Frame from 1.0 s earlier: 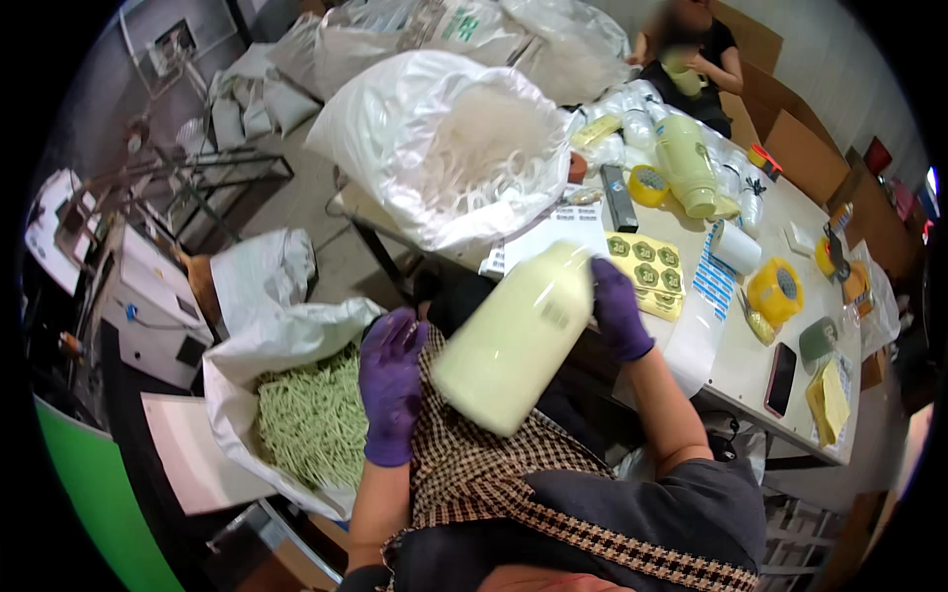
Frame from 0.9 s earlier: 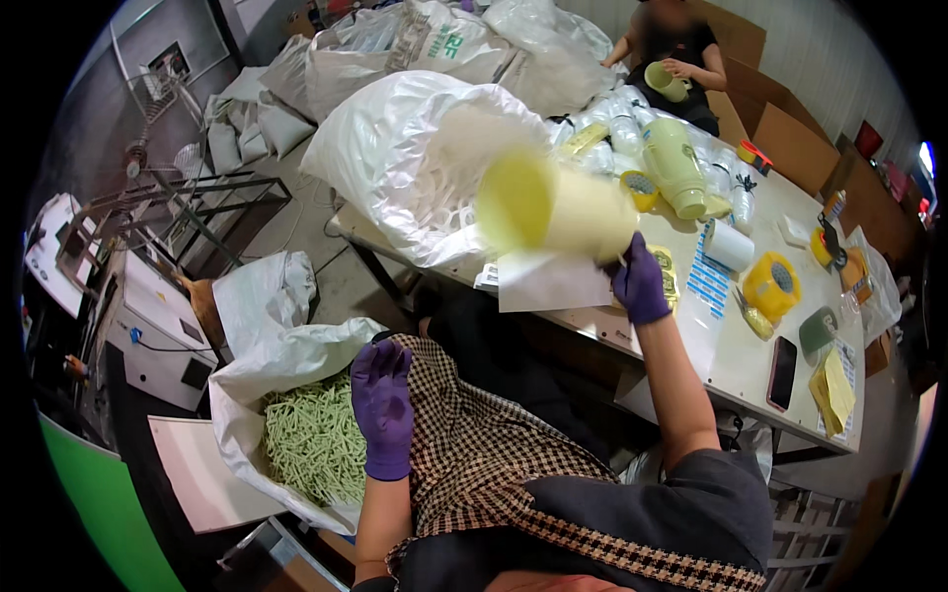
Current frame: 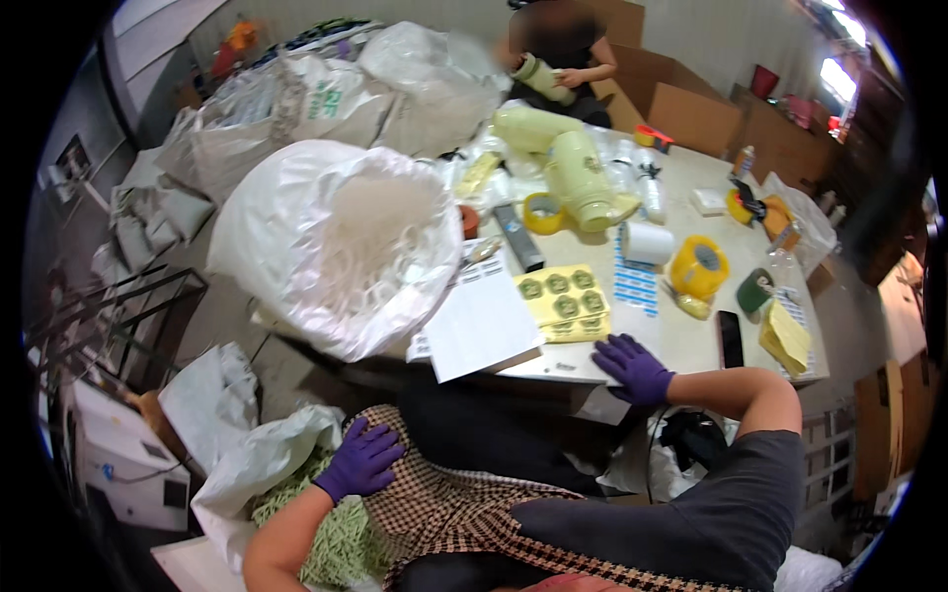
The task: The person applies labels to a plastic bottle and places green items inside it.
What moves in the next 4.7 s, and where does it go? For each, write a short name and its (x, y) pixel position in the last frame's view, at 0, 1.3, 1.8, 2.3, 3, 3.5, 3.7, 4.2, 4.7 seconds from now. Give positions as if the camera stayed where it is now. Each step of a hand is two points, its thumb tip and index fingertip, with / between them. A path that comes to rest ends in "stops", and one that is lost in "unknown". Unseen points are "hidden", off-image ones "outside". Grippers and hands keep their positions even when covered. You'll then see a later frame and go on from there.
white roll of blue labels with trailing strip: (646, 244) (646, 244) (646, 244) (646, 244) (646, 244) (645, 257) (647, 270) (639, 268) (640, 224)
left hand: (394, 474)/(400, 449) (432, 500)/(448, 483) (423, 458)/(428, 439) (408, 419)/(400, 408) (416, 399)/(408, 390) stops
right hand: (612, 391)/(595, 354) (619, 398)/(595, 365) (612, 392)/(595, 360) (602, 386)/(589, 356) (605, 388)/(594, 353) (603, 419)/(589, 401) (599, 468)/(589, 440) (631, 298)/(628, 289) (618, 299)/(615, 291)

